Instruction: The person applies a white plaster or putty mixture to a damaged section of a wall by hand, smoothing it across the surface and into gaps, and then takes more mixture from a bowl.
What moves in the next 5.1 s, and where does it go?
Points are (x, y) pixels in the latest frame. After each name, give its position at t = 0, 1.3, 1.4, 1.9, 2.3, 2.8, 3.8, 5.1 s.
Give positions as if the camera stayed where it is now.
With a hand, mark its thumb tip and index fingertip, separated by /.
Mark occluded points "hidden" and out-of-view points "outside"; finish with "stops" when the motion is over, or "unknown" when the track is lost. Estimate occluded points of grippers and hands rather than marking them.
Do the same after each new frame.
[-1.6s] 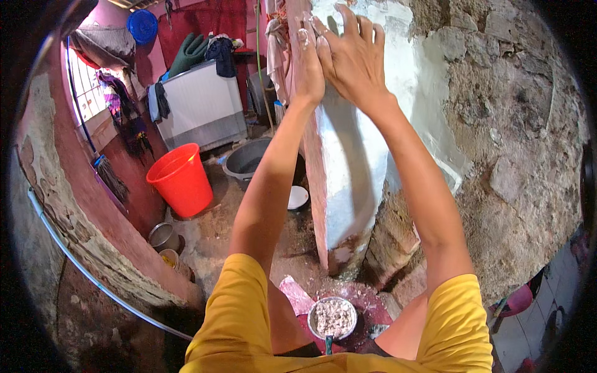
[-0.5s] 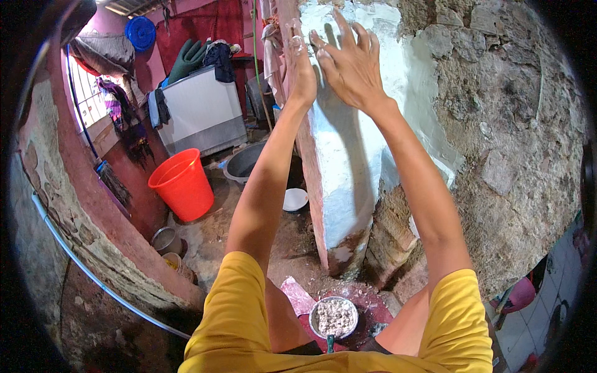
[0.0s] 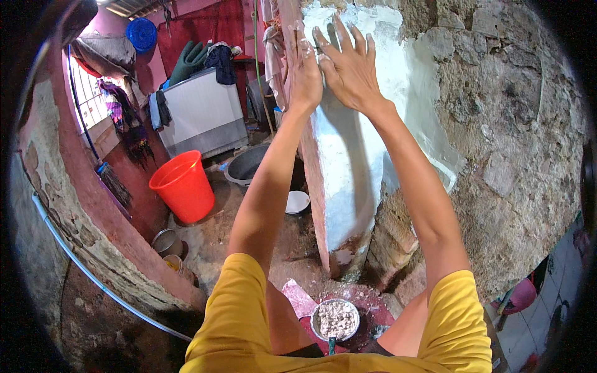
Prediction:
left hand: (306, 44)/(297, 26) (300, 47)/(295, 27) (302, 48)/(294, 28) (310, 52)/(295, 28) (307, 49)/(295, 30) (303, 47)/(286, 26) (291, 44)/(293, 28) (289, 46)/(294, 29)
right hand: (322, 56)/(317, 31) (311, 53)/(309, 23) (310, 50)/(308, 20) (323, 45)/(320, 20) (317, 43)/(313, 15) (317, 42)/(300, 22) (337, 51)/(298, 30) (327, 45)/(302, 25)

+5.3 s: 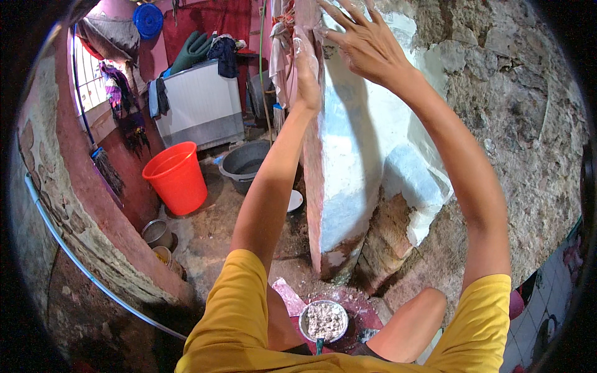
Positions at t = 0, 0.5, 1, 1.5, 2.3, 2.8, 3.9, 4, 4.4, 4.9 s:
right hand: (348, 45)/(316, 25) (344, 55)/(314, 38) (339, 50)/(311, 36) (335, 33)/(315, 26) (355, 45)/(344, 14) (332, 50)/(332, 20) (332, 51)/(328, 21) (330, 51)/(326, 21) (342, 41)/(325, 12) (344, 61)/(313, 40)

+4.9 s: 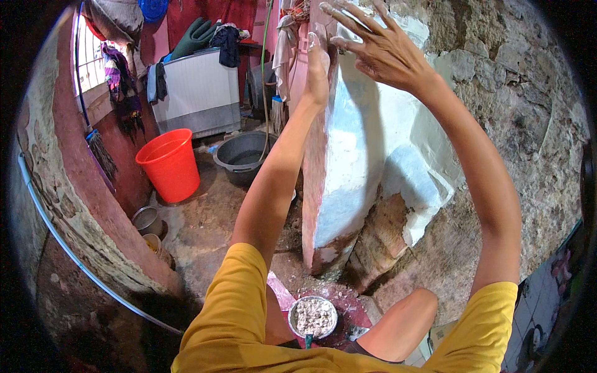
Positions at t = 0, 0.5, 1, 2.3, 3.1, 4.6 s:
left hand: (316, 33)/(329, 15) (316, 37)/(313, 24) (322, 36)/(331, 21) (313, 38)/(324, 27) (318, 45)/(319, 31) (303, 45)/(322, 26)
right hand: (358, 59)/(330, 34) (360, 32)/(338, 16) (364, 59)/(356, 29) (351, 69)/(347, 37) (339, 75)/(333, 36) (344, 66)/(341, 27)

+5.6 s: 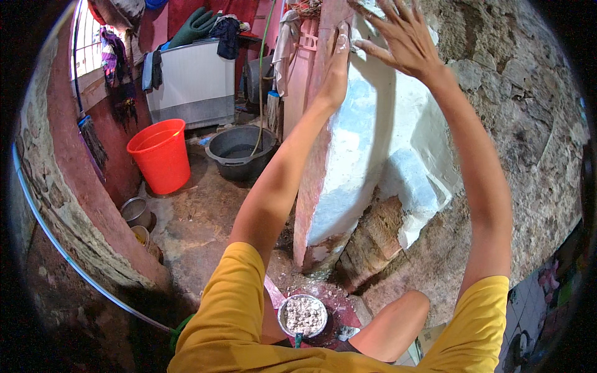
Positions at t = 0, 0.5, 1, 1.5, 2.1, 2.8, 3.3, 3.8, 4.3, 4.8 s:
left hand: (346, 39)/(343, 29) (347, 33)/(342, 16) (340, 21)/(359, 19) (329, 20)/(344, 15) (331, 20)/(348, 16) (334, 20)/(353, 19) (334, 19)/(352, 16) (346, 28)/(349, 17) (350, 36)/(345, 15) (338, 28)/(347, 20)
right hand: (360, 46)/(354, 2) (353, 40)/(369, 11) (353, 33)/(355, 17) (342, 24)/(369, 8) (353, 29)/(363, 10) (354, 26)/(349, 14) (356, 28)/(360, 10) (368, 38)/(372, 12) (363, 45)/(368, 20) (360, 51)/(362, 22)

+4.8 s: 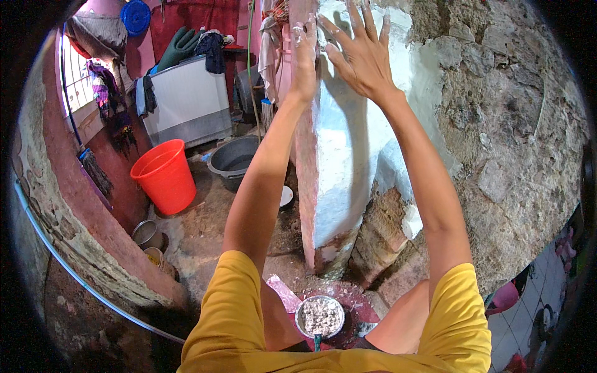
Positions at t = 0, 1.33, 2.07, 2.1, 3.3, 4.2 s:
right hand: (329, 49)/(326, 19) (326, 93)/(321, 53) (342, 86)/(337, 45) (339, 86)/(333, 46) (329, 112)/(315, 61) (333, 110)/(327, 56)

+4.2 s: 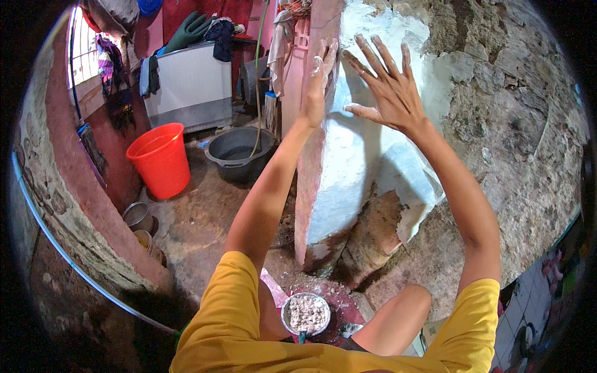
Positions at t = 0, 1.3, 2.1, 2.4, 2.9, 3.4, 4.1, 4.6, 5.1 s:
right hand: (346, 108)/(347, 55) (344, 95)/(346, 52) (357, 80)/(364, 50) (337, 80)/(349, 49) (347, 74)/(356, 44) (356, 78)/(354, 51) (335, 78)/(360, 38) (330, 91)/(351, 51) unknown

